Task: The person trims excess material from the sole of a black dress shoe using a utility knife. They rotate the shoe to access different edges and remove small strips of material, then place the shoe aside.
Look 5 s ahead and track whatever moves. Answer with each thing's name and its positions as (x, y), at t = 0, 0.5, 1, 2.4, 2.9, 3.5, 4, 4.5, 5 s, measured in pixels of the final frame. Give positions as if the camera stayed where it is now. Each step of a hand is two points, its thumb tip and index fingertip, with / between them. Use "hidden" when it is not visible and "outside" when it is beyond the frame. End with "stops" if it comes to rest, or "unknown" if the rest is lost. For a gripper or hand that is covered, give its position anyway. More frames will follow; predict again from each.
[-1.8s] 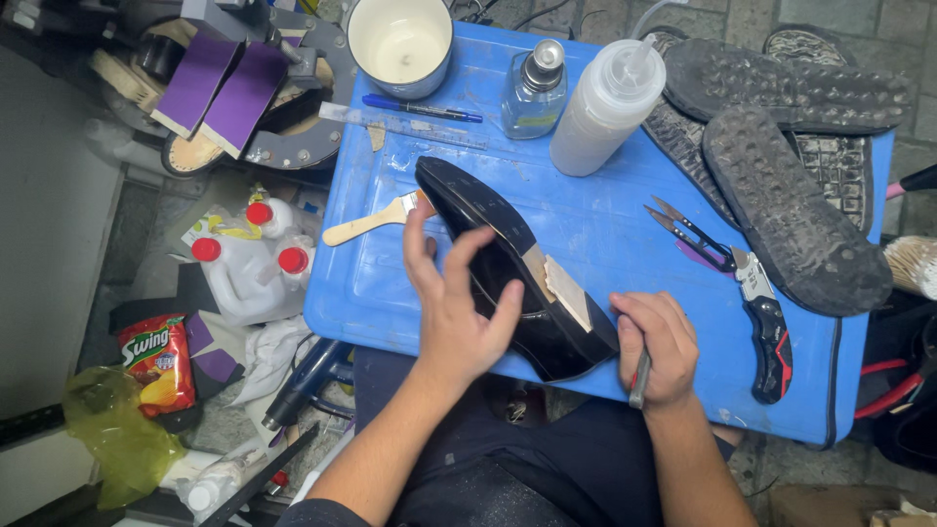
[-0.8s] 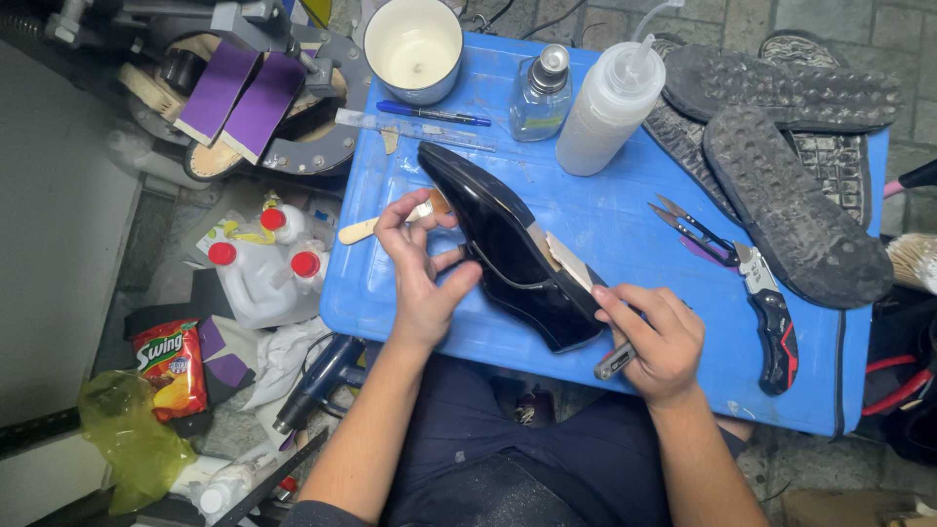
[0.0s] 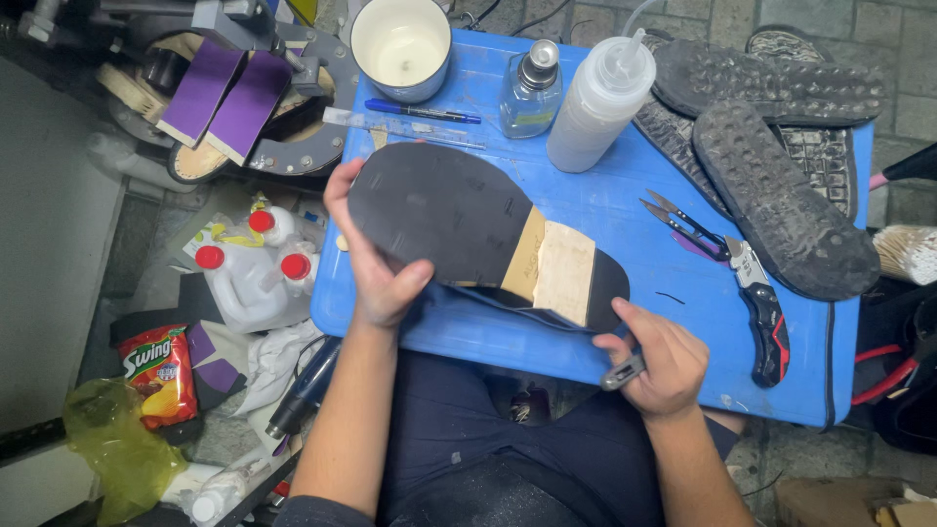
black dress shoe: (490, 239) (503, 285) (505, 290) (545, 297) (548, 295) (549, 294) (548, 294) (547, 293) (535, 290)
slim silver and red utility knife: (624, 372) (632, 333) (700, 347) (609, 337) (601, 329) (600, 325) (597, 324) (595, 322) (590, 316)
left hand: (431, 261)/(362, 173) (438, 354)/(426, 305) (455, 378)/(446, 298) (558, 348)/(553, 233) (557, 351)/(553, 233) (557, 351)/(556, 234) (556, 350)/(555, 235) (556, 351)/(554, 236) (554, 342)/(543, 226)
right hand: (594, 332)/(620, 301) (605, 288)/(630, 279) (701, 329)/(690, 283) (600, 346)/(603, 313) (596, 344)/(597, 314) (594, 343)/(598, 315) (591, 340)/(598, 317) (588, 338)/(599, 320) (583, 327)/(590, 303)

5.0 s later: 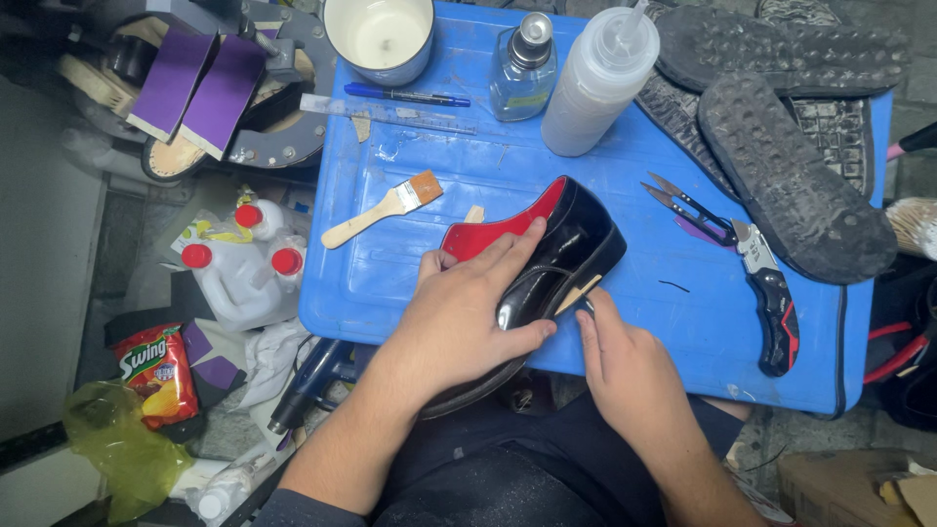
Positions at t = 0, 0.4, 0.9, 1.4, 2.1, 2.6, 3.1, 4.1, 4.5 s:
black dress shoe: (530, 284) (518, 259) (535, 278) (539, 277) (520, 247) (502, 227) (502, 224) stops
slim silver and red utility knife: (589, 307) (609, 319) (613, 288) (619, 292) (694, 274) (754, 333) (632, 332) (618, 306) (630, 311)
left hand: (550, 338)/(537, 216) (536, 308)/(531, 215) (543, 353)/(546, 231) (557, 361)/(543, 247) (502, 335)/(546, 227) (500, 295)/(521, 247) (520, 287)/(540, 180) (517, 283)/(546, 177) (518, 278)/(544, 185)
right hand: (581, 319)/(587, 293) (594, 320)/(599, 293) (617, 294)/(597, 292) (556, 339)/(608, 276) (687, 286)/(707, 252) (697, 324)/(712, 272) (598, 325)/(596, 302) (580, 301)/(583, 278) (591, 307)/(593, 285)

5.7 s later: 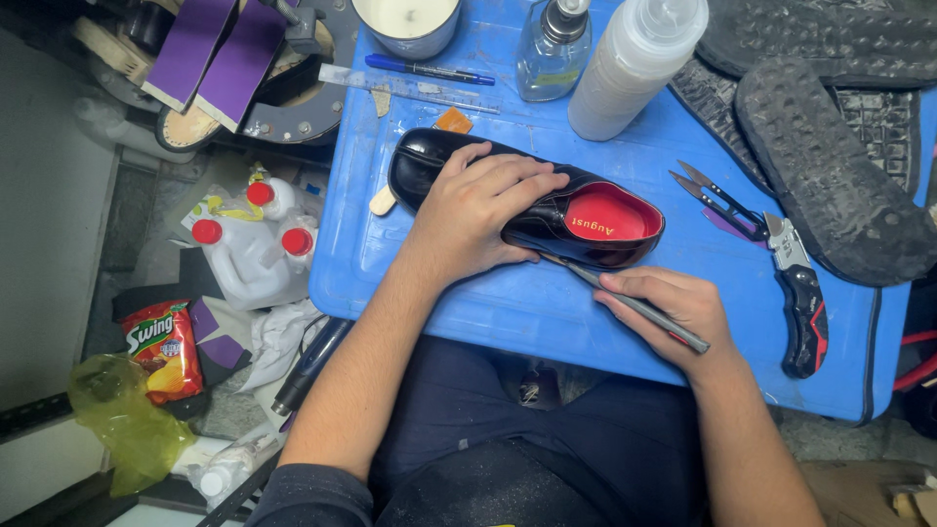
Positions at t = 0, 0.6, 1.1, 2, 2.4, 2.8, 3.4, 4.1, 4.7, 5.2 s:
right hand: (604, 300)/(607, 280) (615, 301)/(621, 286) (602, 300)/(610, 278) (611, 303)/(617, 286) (616, 304)/(623, 291) (611, 307)/(614, 287) (607, 303)/(615, 288) (596, 300)/(601, 278) (615, 302)/(619, 295) (601, 300)/(608, 282)

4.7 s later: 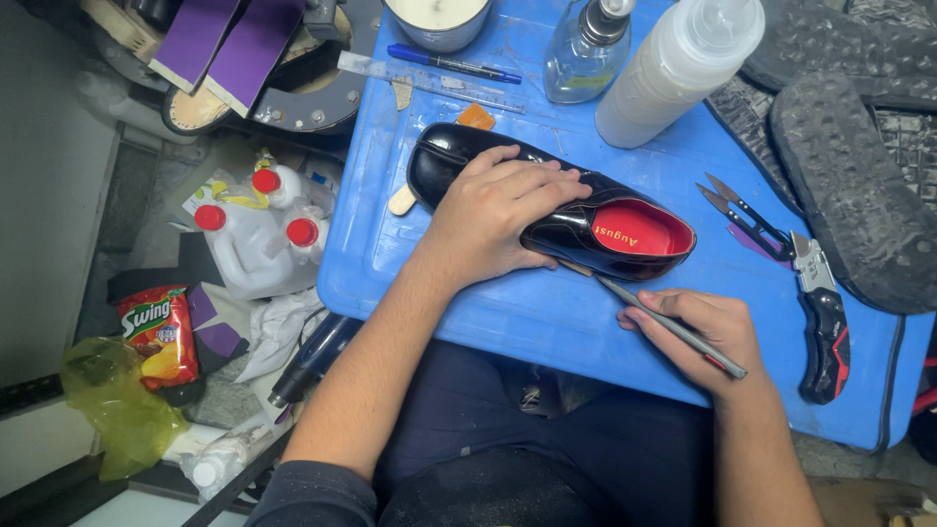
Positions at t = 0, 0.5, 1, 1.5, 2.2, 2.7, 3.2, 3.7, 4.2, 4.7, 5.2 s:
black dress shoe: (549, 205) (557, 204) (555, 204) (555, 204) (556, 204) (559, 211) (573, 252) (569, 259) (566, 262) (567, 251) (565, 253)
slim silver and red utility knife: (674, 325) (660, 317) (669, 322) (692, 328) (683, 328) (748, 339) (739, 285) (749, 274) (744, 275) stops
left hand: (551, 267)/(585, 189) (561, 268)/(593, 187) (557, 270)/(590, 188) (563, 267)/(592, 185) (564, 267)/(594, 182) (578, 275)/(612, 168) (612, 249)/(595, 194) (659, 256)/(673, 233) (639, 242)/(645, 227) (681, 269)/(674, 226) (653, 228)/(631, 225)
right hand: (639, 314)/(644, 307) (624, 311)/(633, 293) (628, 311)/(642, 302) (650, 317)/(664, 314) (639, 314)/(660, 317) (756, 331)/(727, 312) (658, 298)/(729, 269) (682, 268)/(734, 263) (680, 268)/(726, 263) (680, 270)/(724, 266) (675, 277)/(719, 270)

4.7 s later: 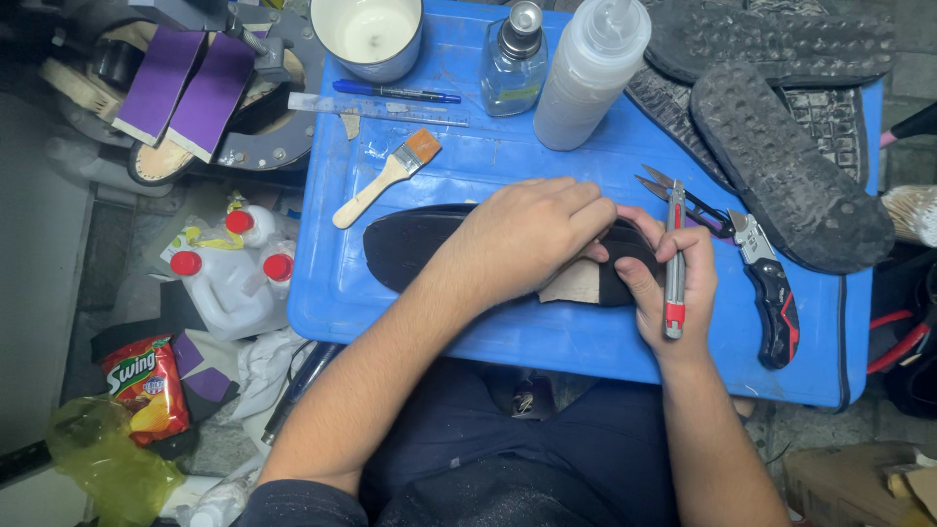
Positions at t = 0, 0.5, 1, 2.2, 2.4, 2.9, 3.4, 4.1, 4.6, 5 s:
black dress shoe: (512, 256) (510, 258) (510, 261) (508, 263) (511, 269) (522, 278) (526, 282) (528, 283) (523, 285) (521, 284)
slim silver and red utility knife: (675, 262) (672, 265) (672, 268) (694, 268) (711, 278) (701, 347) (619, 346) (603, 334) (597, 328) (595, 326)
left hand: (612, 260)/(599, 221) (579, 225)/(558, 224) (572, 212)/(549, 212) (565, 288)/(556, 260) (570, 286)/(566, 261) (571, 302)/(572, 297) (580, 333)/(590, 303) (579, 332)/(580, 306) stops
right hand: (619, 262)/(660, 254) (616, 269)/(656, 259) (615, 271)/(655, 265) (624, 272)/(675, 263) (637, 290)/(685, 258) (676, 353)/(684, 325) (610, 356)/(608, 323) (598, 352)/(599, 314) (589, 352)/(603, 331) (589, 350)/(607, 349)

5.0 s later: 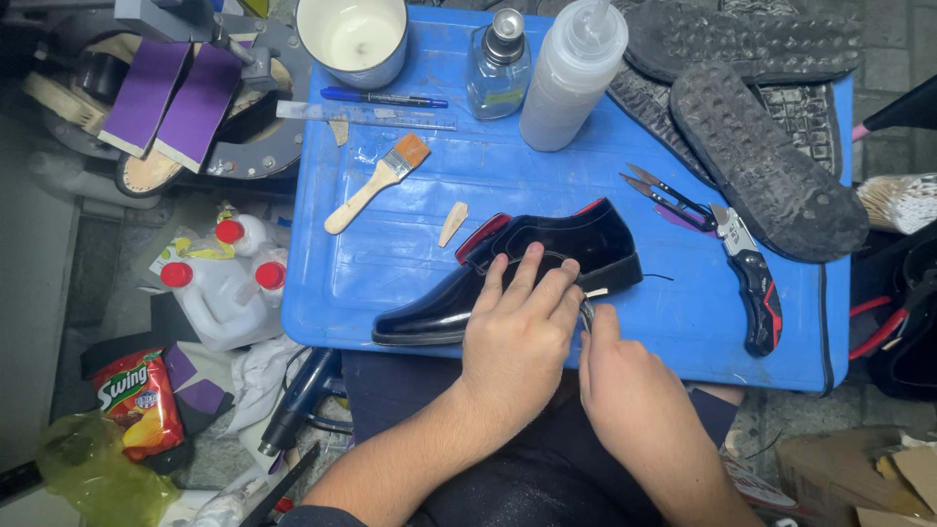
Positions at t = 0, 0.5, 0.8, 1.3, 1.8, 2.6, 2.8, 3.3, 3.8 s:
slim silver and red utility knife: (587, 315) (583, 310) (581, 312) (586, 300) (581, 291) (591, 292) hidden hidden hidden
left hand: (566, 315)/(570, 288) (569, 311)/(570, 287) (571, 310)/(567, 293) (567, 288)/(558, 270) (565, 283)/(556, 268) (571, 292)/(578, 257) (571, 291)/(570, 268) (563, 299)/(559, 281) (561, 298)/(556, 281)
right hand: (582, 338)/(600, 337) (584, 342)/(602, 328) (566, 334)/(589, 304) (574, 308)/(563, 277) (569, 304)/(586, 306) (569, 300)/(556, 284) (569, 306)/(574, 297) (570, 313)/(584, 302) (564, 315)/(578, 300)

